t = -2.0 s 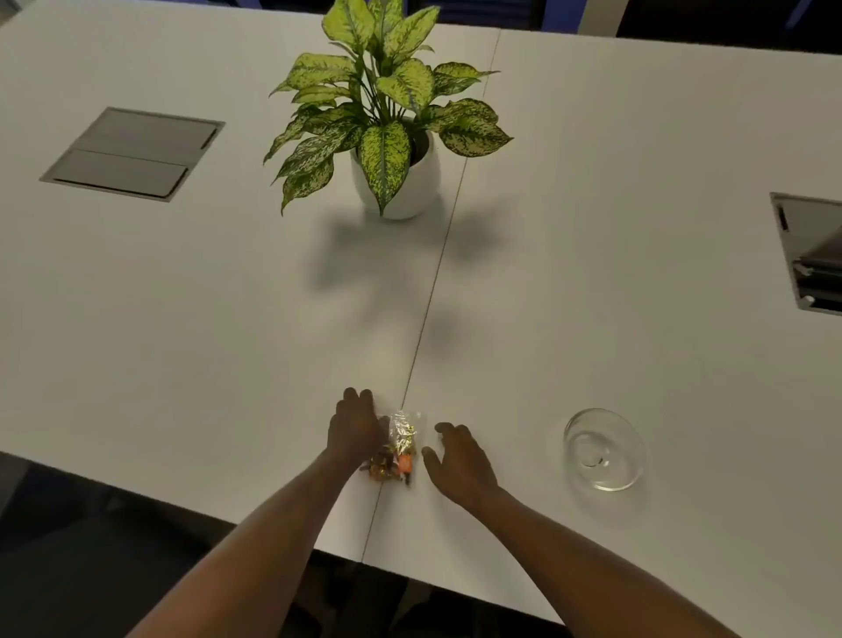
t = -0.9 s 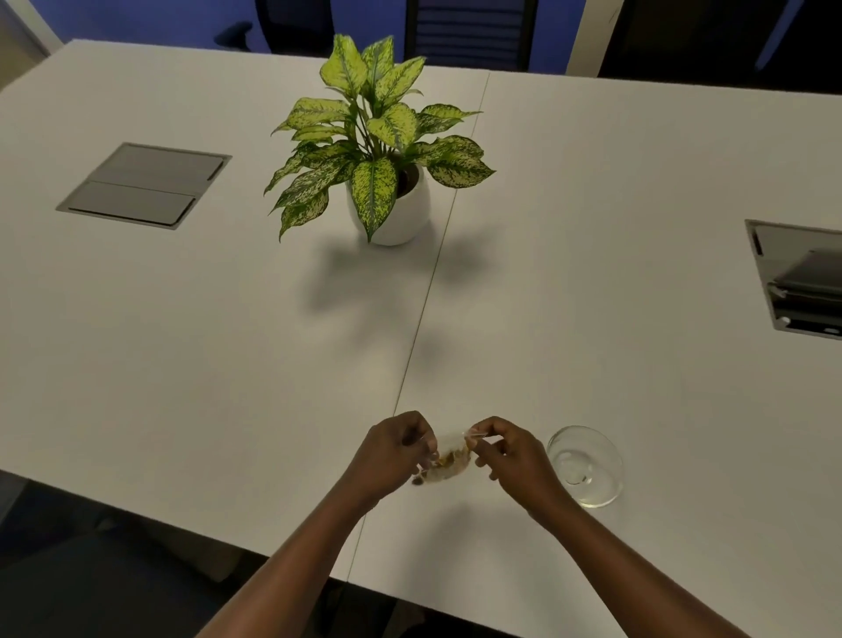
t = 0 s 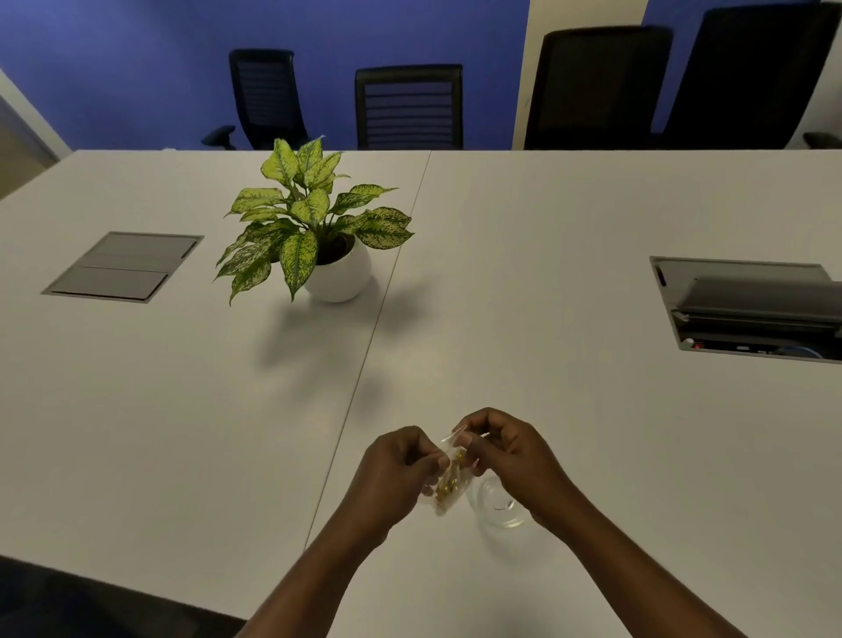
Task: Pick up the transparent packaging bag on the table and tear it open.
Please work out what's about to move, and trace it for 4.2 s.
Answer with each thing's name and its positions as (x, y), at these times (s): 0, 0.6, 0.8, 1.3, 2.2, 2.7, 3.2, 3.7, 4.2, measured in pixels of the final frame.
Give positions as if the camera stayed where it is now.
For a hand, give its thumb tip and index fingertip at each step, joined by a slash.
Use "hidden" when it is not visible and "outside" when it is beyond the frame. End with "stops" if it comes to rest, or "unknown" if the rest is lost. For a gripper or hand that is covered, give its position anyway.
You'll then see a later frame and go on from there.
transparent plastic bag: (450, 475) (485, 481) (499, 486) (503, 483) (515, 491) (519, 482) (518, 477) (516, 473) (516, 470)
bunch of small orange, gold and black objects: (450, 479) (491, 484) (507, 488) hidden hidden hidden hidden hidden hidden
left hand: (440, 460)/(436, 471) (471, 456)/(476, 469) (487, 462)/(487, 474) (495, 457)/(496, 466) (500, 441)/(515, 466) (516, 443)/(506, 469) (506, 434)/(503, 457) (513, 432)/(507, 461) (499, 432)/(494, 456)
right hand: (462, 437)/(457, 438) (498, 436)/(483, 429) (506, 437)/(491, 423) (490, 443)/(504, 455) (503, 433)/(509, 464) (508, 445)/(511, 465) (513, 433)/(513, 453) (509, 431)/(513, 449) (511, 431)/(517, 448)

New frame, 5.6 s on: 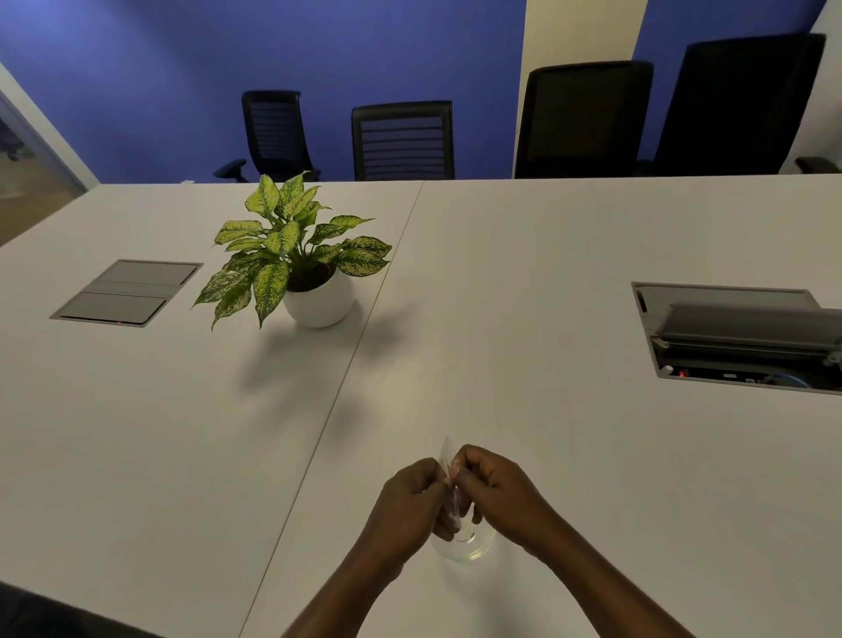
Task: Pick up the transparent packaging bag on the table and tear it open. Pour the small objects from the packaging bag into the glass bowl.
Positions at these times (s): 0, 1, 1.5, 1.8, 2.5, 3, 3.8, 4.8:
transparent plastic bag: (451, 484) (441, 489) (427, 505) (409, 532) (409, 512) (411, 524) stops
bunch of small orange, gold and black objects: hidden (437, 487) (424, 504) (397, 554) (392, 518) (397, 523) (397, 518) (403, 514)
left hand: (444, 478)/(451, 497) (419, 487)/(417, 504) (406, 490)/(413, 508) (399, 468)/(403, 501) (385, 538)/(403, 538) (377, 542)/(390, 539) (373, 516)/(379, 522) (377, 517)/(384, 525)
right hand: (458, 473)/(455, 490) (458, 475)/(470, 484) (418, 514)/(431, 515) (413, 512)/(425, 524) (439, 490)/(427, 509) (445, 514)/(435, 527) (454, 514)/(444, 523) (457, 512)/(446, 524)

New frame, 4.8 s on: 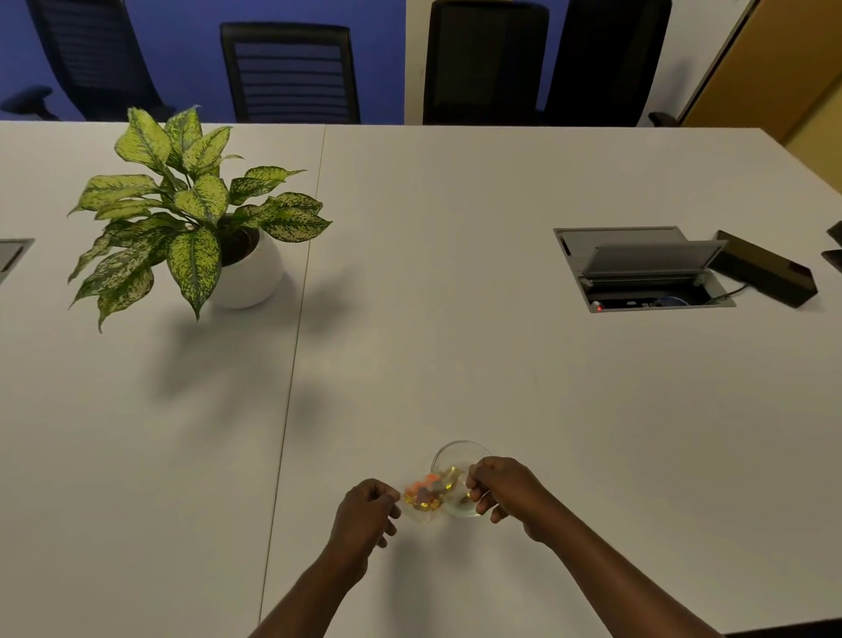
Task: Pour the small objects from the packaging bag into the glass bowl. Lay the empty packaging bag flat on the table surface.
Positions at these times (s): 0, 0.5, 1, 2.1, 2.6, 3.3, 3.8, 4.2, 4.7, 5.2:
transparent plastic bag: (433, 493) (435, 498) (438, 500) (443, 496) (434, 489) (426, 481) (404, 496) (366, 515) (309, 527) (256, 536)
bunch of small orange, gold and black objects: (429, 492) (436, 493) (442, 493) (466, 476) stops
left hand: (390, 501)/(398, 507) (394, 506)/(401, 513) (399, 513)/(406, 518) (402, 500)/(410, 504) (433, 520)/(408, 497) (396, 517)/(396, 513) (354, 538)/(361, 542) (329, 538)/(332, 538) (270, 564)/(273, 568) (234, 569)/(206, 555)
right hand: (475, 474)/(469, 488) (481, 475)/(477, 492) (484, 476)/(480, 492) (482, 472)/(486, 494) (486, 480)/(481, 486) (465, 475)/(460, 483) (426, 510)/(429, 516) (380, 525)/(384, 530) (323, 533)/(329, 539) (278, 542)/(293, 522)

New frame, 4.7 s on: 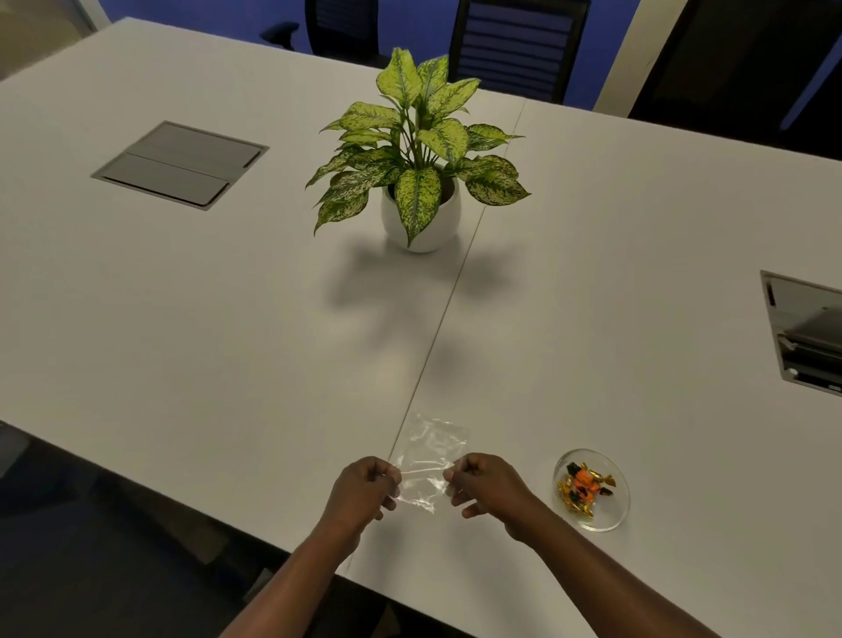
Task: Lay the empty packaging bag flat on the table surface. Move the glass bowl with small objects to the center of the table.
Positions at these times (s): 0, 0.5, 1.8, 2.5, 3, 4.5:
transparent plastic bag: (428, 463) (372, 449) (364, 446) (364, 446) (364, 446) hidden
clear glass bowl: (591, 491) (591, 491) (591, 491) (589, 489) (587, 477) (596, 270)
bunch of small orange, gold and black objects: (584, 488) (584, 488) (584, 488) (586, 488) (585, 477) (595, 276)
left hand: (395, 478)/(396, 482) (356, 467)/(336, 446) (444, 465)/(432, 422) (565, 488)/(544, 476) (559, 480)/(549, 463) (574, 269)/(567, 261)
right hand: (446, 474)/(448, 481) (398, 463)/(409, 453) (493, 466)/(497, 455) (611, 497)/(616, 493) (613, 496)/(608, 481) (611, 282)/(608, 284)

